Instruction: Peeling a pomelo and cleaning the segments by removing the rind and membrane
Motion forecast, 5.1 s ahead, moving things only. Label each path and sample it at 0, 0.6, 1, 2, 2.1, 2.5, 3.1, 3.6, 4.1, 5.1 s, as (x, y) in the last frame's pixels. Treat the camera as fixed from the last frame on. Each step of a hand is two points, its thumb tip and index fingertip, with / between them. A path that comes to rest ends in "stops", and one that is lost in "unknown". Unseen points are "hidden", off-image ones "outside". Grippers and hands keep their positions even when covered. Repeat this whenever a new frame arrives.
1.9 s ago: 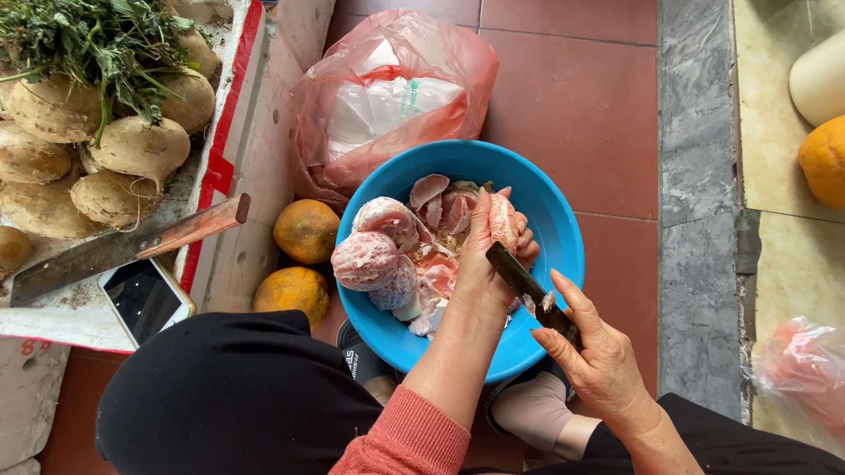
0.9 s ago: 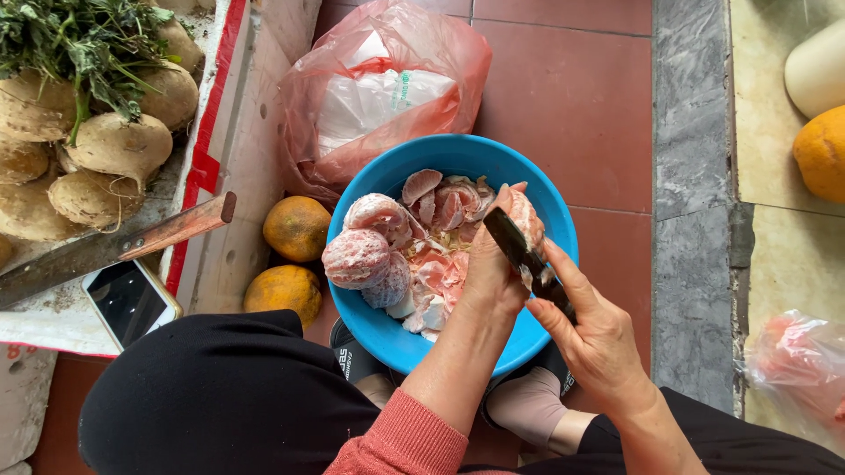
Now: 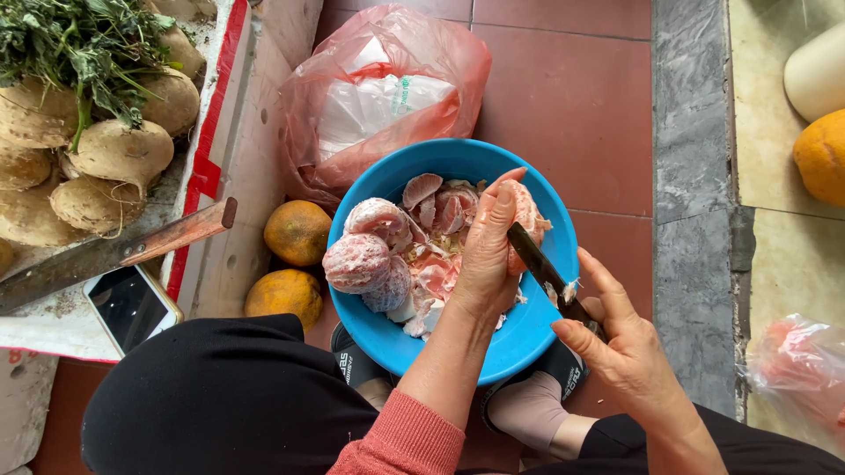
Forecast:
small knife with wooden handle: (565, 298) (569, 295) (569, 260) (589, 254) (604, 271) (647, 254) (520, 298) (521, 308) stops
large peeled pink pomelo segment: (524, 222) (531, 223) (555, 233) (564, 241) (564, 245) (563, 252) (545, 237) (535, 232) (543, 236) (831, 366)
left hand: (503, 192)/(520, 174) (507, 191)/(526, 172) (536, 211)/(549, 181) (548, 204)/(563, 179) (549, 209)/(567, 182) (557, 224)/(585, 203) (530, 203)/(554, 181) (521, 215)/(531, 178) (515, 212)/(534, 184) (621, 262)/(611, 221)
right hand: (559, 331)/(581, 257) (556, 325)/(577, 251) (549, 291)/(573, 220) (566, 285)/(573, 226) (592, 290)/(583, 233) (649, 261)/(622, 221) (504, 301)/(517, 283) (520, 290)/(539, 294) (553, 288)/(580, 210) (822, 386)/outside

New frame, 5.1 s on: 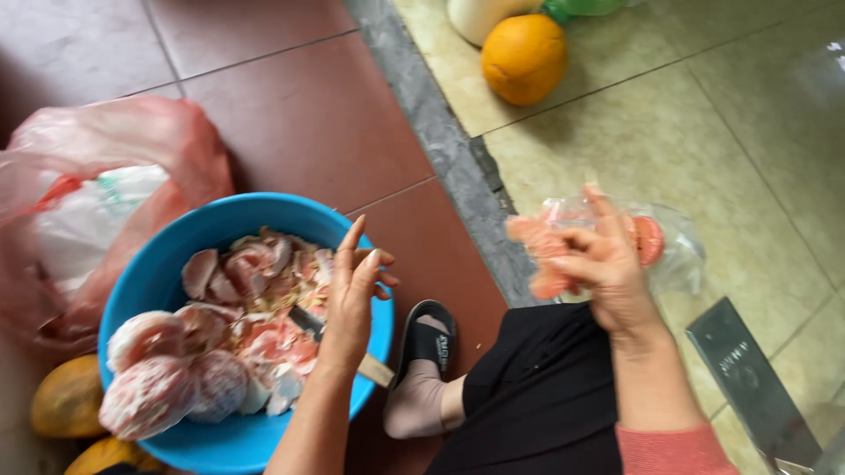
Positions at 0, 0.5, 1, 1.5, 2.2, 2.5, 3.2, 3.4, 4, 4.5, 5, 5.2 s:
large peeled pink pomelo segment: (544, 253) (679, 241) (646, 231) (642, 232) (641, 242) (638, 240) (638, 242) stops
left hand: (373, 257)/(359, 220) (401, 264)/(388, 232) (393, 270)/(377, 239) (389, 271)/(372, 241) (390, 271)/(374, 242) (387, 272)/(370, 243) (370, 259)/(354, 232) (315, 242)/(290, 215) (165, 273)/(141, 244) (168, 270)/(150, 240) (186, 265)/(166, 237) (203, 259)/(181, 231)
right hand: (557, 265)/(591, 188) (690, 246)/(754, 200) (635, 241)/(681, 191) (630, 243)/(678, 194) (662, 246)/(683, 193) (644, 232)/(667, 193) (646, 217)/(664, 178) (509, 230)/(517, 206) (305, 312)/(307, 298) (344, 320)/(309, 271) (355, 320)/(317, 281) (357, 313)/(351, 275)

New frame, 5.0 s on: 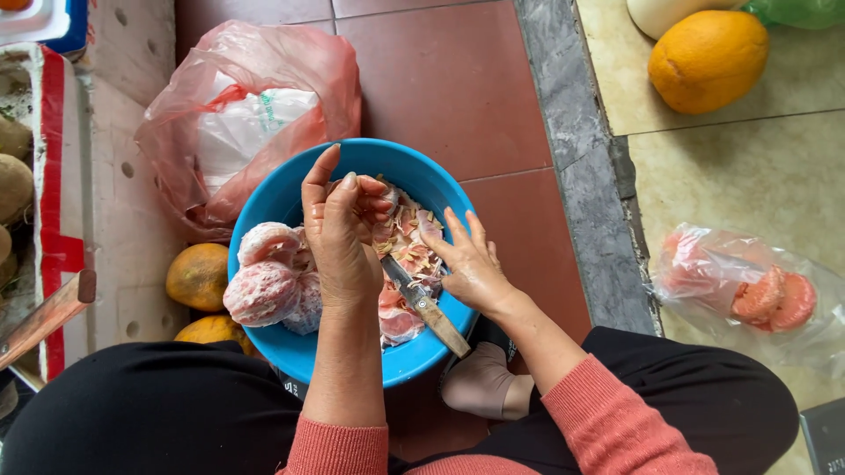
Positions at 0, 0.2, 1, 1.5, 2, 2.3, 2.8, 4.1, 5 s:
large peeled pink pomelo segment: (795, 301) (795, 301) (781, 295) (783, 298) (777, 294) (766, 285) (765, 293) (787, 294) (742, 311)
left hand: (346, 179)/(333, 149) (359, 178)/(344, 148) (392, 186)/(383, 156) (393, 186)/(386, 159) (390, 189)/(385, 162) (392, 186)/(387, 162) (389, 191)/(386, 162) (388, 183)/(380, 160) (349, 223)/(339, 210)
right hand: (448, 280)/(423, 232) (459, 274)/(463, 237) (781, 293)/(782, 290) (785, 296)/(792, 287) (789, 291)/(789, 280) (745, 283)/(763, 263) (763, 287)/(779, 276) (765, 297)/(799, 276) (435, 315)/(418, 271)

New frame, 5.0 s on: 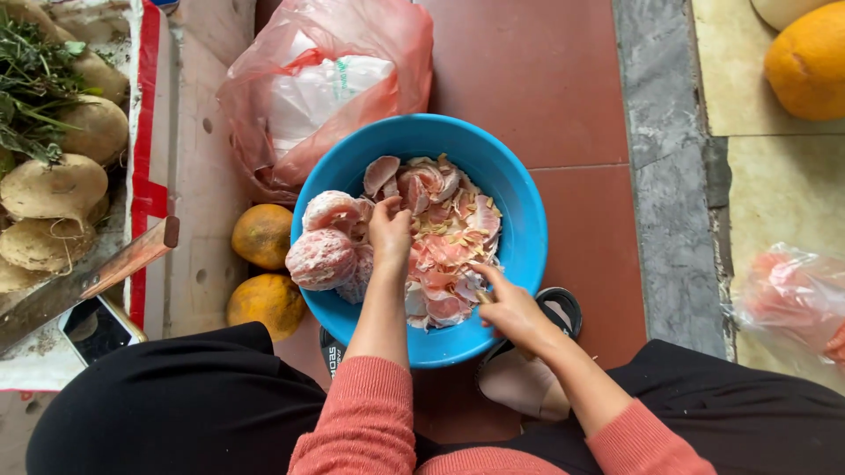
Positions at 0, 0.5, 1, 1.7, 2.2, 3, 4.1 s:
small knife with wooden handle: (485, 298) (501, 281) (503, 279) (500, 329) (506, 340) (518, 310) (516, 283)
smaller pomelo segment with pale membrane: (415, 193) (416, 195) (433, 199) (447, 235) (465, 261) (471, 265) (463, 259)
left hand: (406, 212)/(397, 198) (422, 210)/(412, 200) (415, 199)/(425, 185) (432, 216)/(440, 216) (449, 238)/(460, 234) (467, 232)/(472, 234) (459, 230)/(463, 224)
right hand: (486, 315)/(472, 268) (497, 285)/(496, 257) (506, 270)/(499, 252) (501, 351)/(512, 291) (501, 355)/(511, 294) (518, 291)/(501, 247) (523, 257)/(508, 220)

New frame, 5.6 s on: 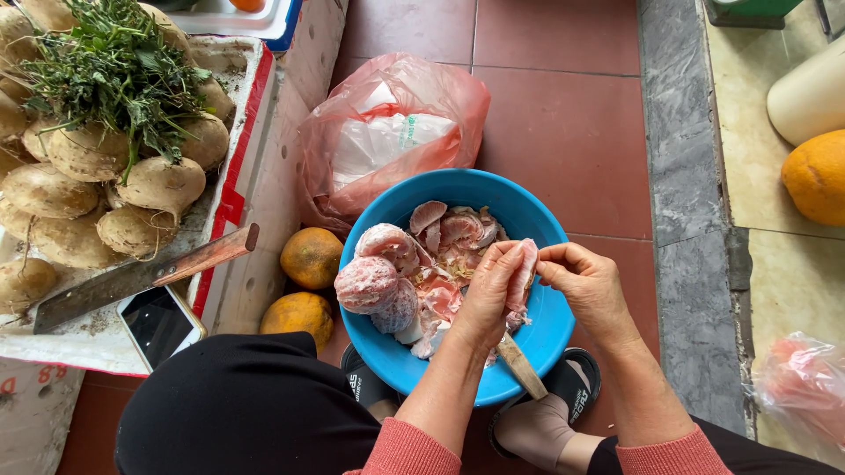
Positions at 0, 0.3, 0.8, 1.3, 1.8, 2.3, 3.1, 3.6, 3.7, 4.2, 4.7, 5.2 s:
smaller pomelo segment with pale membrane: (522, 273) (532, 271) (521, 273) (518, 269) (521, 276) (515, 262) (529, 278) (538, 288) (540, 286) (546, 285) (510, 263) (508, 261)
left hand: (516, 250)/(520, 250) (538, 253)/(533, 237) (527, 267)/(520, 245) (528, 267)/(519, 246) (527, 285)/(520, 250) (529, 279)/(517, 238) (536, 303)/(532, 249) (535, 305)/(530, 238) (567, 274)/(538, 235) (546, 264)/(552, 260) (492, 237)/(510, 231) (512, 248)/(507, 242)
right hand: (539, 267)/(537, 259) (553, 264)/(548, 259) (544, 283)/(545, 274) (537, 294)/(536, 288) (550, 299)/(547, 293) (541, 289)/(540, 285) (559, 286)/(558, 271) (552, 271)/(545, 265) (555, 271)/(551, 264) (554, 272)/(550, 270) (553, 274)/(552, 271) (536, 285)/(542, 285)

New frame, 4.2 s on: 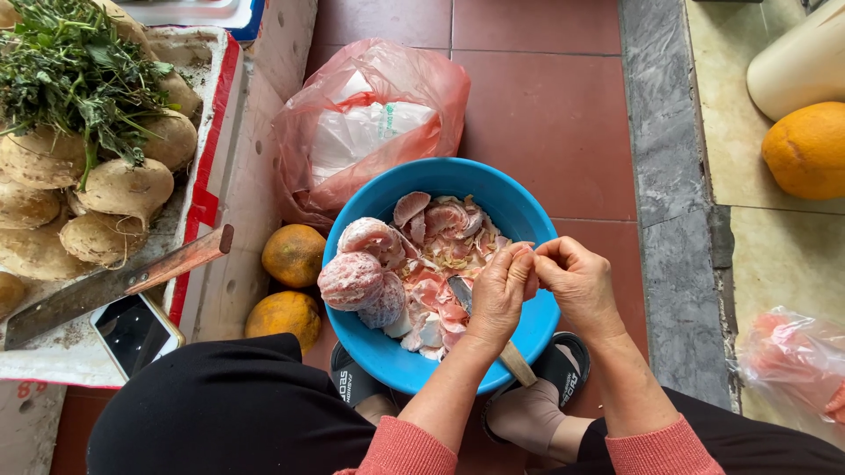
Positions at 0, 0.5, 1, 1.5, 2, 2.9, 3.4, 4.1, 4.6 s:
smaller pomelo segment with pale membrane: (531, 276) (493, 256) (492, 253) (508, 264) (496, 250) (525, 253) (528, 256) (531, 257) (526, 267)
left hand: (529, 255)/(536, 251) (473, 231)/(491, 223) (496, 240)/(490, 234) (514, 240)/(512, 240) (499, 238)/(497, 222) (507, 240)/(508, 232) (510, 242)/(512, 236) (534, 248)/(533, 241) (517, 244)/(532, 242)
right hand: (539, 262)/(534, 261) (537, 265)/(537, 261) (521, 277)/(527, 276) (543, 230)/(551, 231) (509, 278)/(514, 246) (551, 245)/(554, 234) (546, 251)/(550, 233) (549, 254)/(550, 240) (546, 259)/(555, 231)

